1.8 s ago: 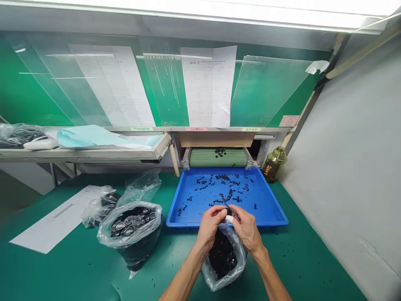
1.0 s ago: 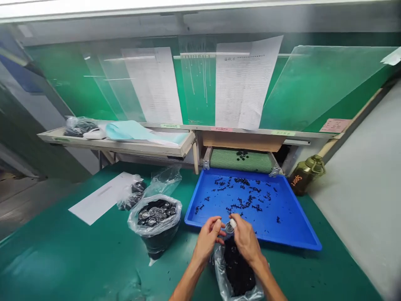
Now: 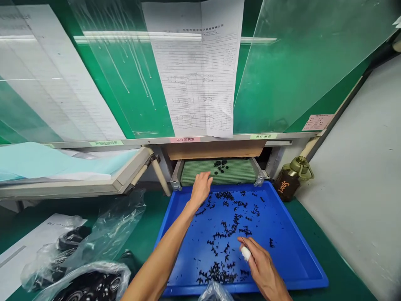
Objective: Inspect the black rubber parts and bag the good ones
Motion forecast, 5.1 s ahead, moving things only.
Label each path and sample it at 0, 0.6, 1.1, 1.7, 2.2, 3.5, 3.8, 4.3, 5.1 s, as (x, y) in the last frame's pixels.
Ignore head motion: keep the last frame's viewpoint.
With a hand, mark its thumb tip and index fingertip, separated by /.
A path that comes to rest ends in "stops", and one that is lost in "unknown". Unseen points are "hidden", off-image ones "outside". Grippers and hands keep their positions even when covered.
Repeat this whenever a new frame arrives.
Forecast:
slim trimming knife: hidden hidden hidden (270, 280) (271, 282) hidden hidden hidden (253, 249)
small black rubber cap: hidden (225, 197) (233, 229) (228, 241) (229, 244) (224, 231) hidden hidden hidden
left hand: (212, 179)/(214, 174) (225, 200)/(224, 194) (233, 233)/(231, 226) (231, 248)/(227, 238) (229, 248)/(226, 238) (224, 233)/(222, 229) (215, 239)/(221, 234) (203, 224)/(206, 225) (216, 227)/(215, 223)
right hand: (246, 252)/(236, 236) (251, 228)/(238, 217) (255, 248)/(239, 233) (249, 257)/(233, 243) (247, 262)/(233, 249) (234, 240)/(230, 246) (242, 201)/(235, 198) (232, 176)/(227, 175) (236, 236)/(224, 229)

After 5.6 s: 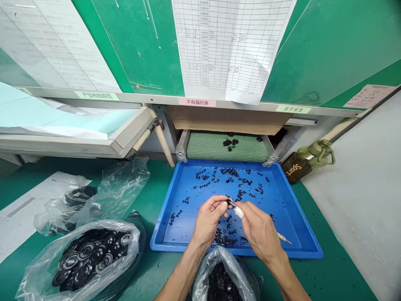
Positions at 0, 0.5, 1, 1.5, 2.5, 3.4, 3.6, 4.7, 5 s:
slim trimming knife: (260, 222) (250, 227) (238, 196) (239, 200) (243, 209) hidden hidden hidden hidden
small black rubber cap: (229, 203) (226, 200) (221, 200) (219, 202) (220, 204) (220, 207) (213, 204) hidden hidden
small black rubber cap: hidden hidden hidden hidden hidden hidden hidden (222, 209) (226, 217)
left hand: (228, 204)/(228, 199) (227, 203)/(225, 199) (223, 200)/(220, 198) (220, 203)/(219, 200) (222, 206)/(219, 203) (219, 207)/(219, 204) (213, 203)/(212, 201) (221, 209)/(223, 204) (225, 216)/(225, 212)
right hand: (245, 214)/(233, 206) (237, 211)/(229, 212) (236, 197)/(233, 198) (227, 201)/(221, 205) (230, 208)/(224, 208) (235, 208)/(229, 208) (240, 197)/(234, 195) (243, 219)/(230, 207) (249, 233)/(237, 229)

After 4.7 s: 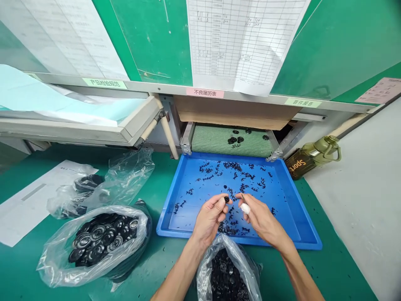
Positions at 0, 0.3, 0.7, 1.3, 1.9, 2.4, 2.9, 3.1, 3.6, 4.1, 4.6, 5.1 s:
slim trimming knife: hidden hidden (274, 246) hidden hidden hidden hidden hidden hidden hidden (259, 256) (272, 257)
small black rubber cap: (226, 199) (230, 205) (238, 216) (232, 214) hidden hidden hidden hidden hidden hidden hidden hidden
small black rubber cap: (225, 186) (225, 186) (225, 186) (225, 186) (223, 186) (238, 216) (243, 238) (247, 244) (251, 253) (243, 242) (233, 232) (228, 229)
left hand: (225, 198)/(227, 194) (230, 205)/(229, 201) (238, 218)/(236, 210) (232, 214)/(228, 210) (217, 202)/(215, 202) (219, 213)/(225, 213) (224, 235)/(234, 237) (224, 239)/(235, 243) (252, 266)/(254, 260) (246, 254)/(244, 247) (234, 243)/(231, 235) (228, 237)/(234, 228)
right hand: (246, 209)/(234, 197) (252, 222)/(240, 217) (252, 229)/(240, 221) (240, 218)/(235, 224) (229, 190)/(222, 188) (247, 222)/(236, 217) (260, 250)/(243, 243) (261, 258)/(247, 253) (271, 276)/(248, 262) (267, 268)/(250, 239) (261, 257)/(244, 236) (252, 248)/(236, 231)

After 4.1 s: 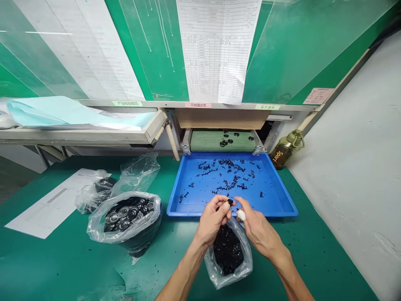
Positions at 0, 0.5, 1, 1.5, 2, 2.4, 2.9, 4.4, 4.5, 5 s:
slim trimming knife: hidden (241, 209) (249, 208) (249, 209) (244, 214) (251, 204) (241, 171) hidden hidden (246, 197)
small black rubber cap: (230, 201) (222, 198) (218, 197) (218, 198) (218, 197) hidden hidden hidden hidden hidden
left hand: (230, 202)/(230, 203) (223, 200)/(222, 198) (219, 199)/(224, 194) (221, 199)/(223, 196) (220, 198)/(223, 196) (217, 193)/(219, 194) (211, 188)/(212, 189) (222, 187)/(223, 185) stops
right hand: (246, 216)/(235, 200) (243, 209)/(231, 199) (236, 205)/(226, 197) (235, 206)/(224, 200) (231, 207)/(222, 204) (238, 193)/(232, 194) (234, 167)/(229, 165) (236, 196)/(229, 197) (235, 196)/(228, 197) (232, 194)/(225, 189)

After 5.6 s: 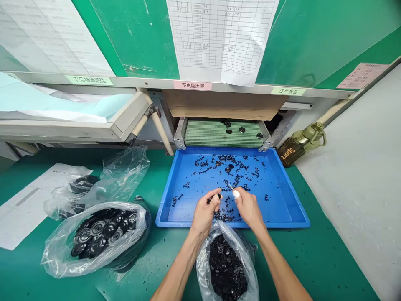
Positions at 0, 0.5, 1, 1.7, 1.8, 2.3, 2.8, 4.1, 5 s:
slim trimming knife: (241, 199) hidden hidden (245, 137) (243, 130) (231, 127) hidden (272, 254) hidden
small black rubber cap: (219, 196) (218, 194) (211, 193) hidden hidden hidden hidden hidden hidden
small black rubber cap: hidden hidden hidden hidden hidden hidden (206, 166) (231, 224) hidden
left hand: (219, 195)/(221, 189) (217, 192)/(217, 191) (211, 193)/(211, 190) (201, 189)/(204, 186) (202, 189)/(204, 186) (199, 187)/(203, 187) (199, 181)/(205, 181) (230, 224)/(228, 220) (226, 225)/(225, 229)
right hand: (238, 197)/(231, 197) (230, 190)/(225, 190) (241, 177)/(235, 177) (238, 130)/(233, 130) (236, 126)/(231, 126) (223, 122)/(221, 124) (214, 162)/(207, 164) (255, 239)/(240, 227) (232, 231)/(226, 231)

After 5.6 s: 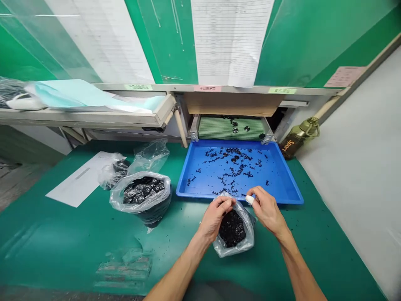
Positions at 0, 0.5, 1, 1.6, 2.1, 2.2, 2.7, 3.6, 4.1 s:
slim trimming knife: hidden (262, 208) (260, 210) (258, 213) (261, 214) (262, 215) (249, 213) (254, 214) (257, 215)
small black rubber cap: hidden (242, 207) (236, 204) (232, 194) (232, 196) (232, 196) (231, 192) hidden hidden
left hand: (229, 199)/(233, 201) (234, 208)/(238, 206) (236, 205)/(236, 199) (233, 198)/(230, 195) (234, 199)/(232, 193) (233, 198)/(231, 193) (232, 193)/(230, 191) (231, 220)/(236, 220) unknown
right hand: (251, 197)/(248, 199) (247, 209)/(246, 210) (252, 210)/(241, 201) (248, 209)/(236, 198) (247, 207)/(235, 196) (245, 207)/(234, 196) (243, 199)/(234, 195) (263, 217)/(255, 214) (249, 135)/(245, 129)

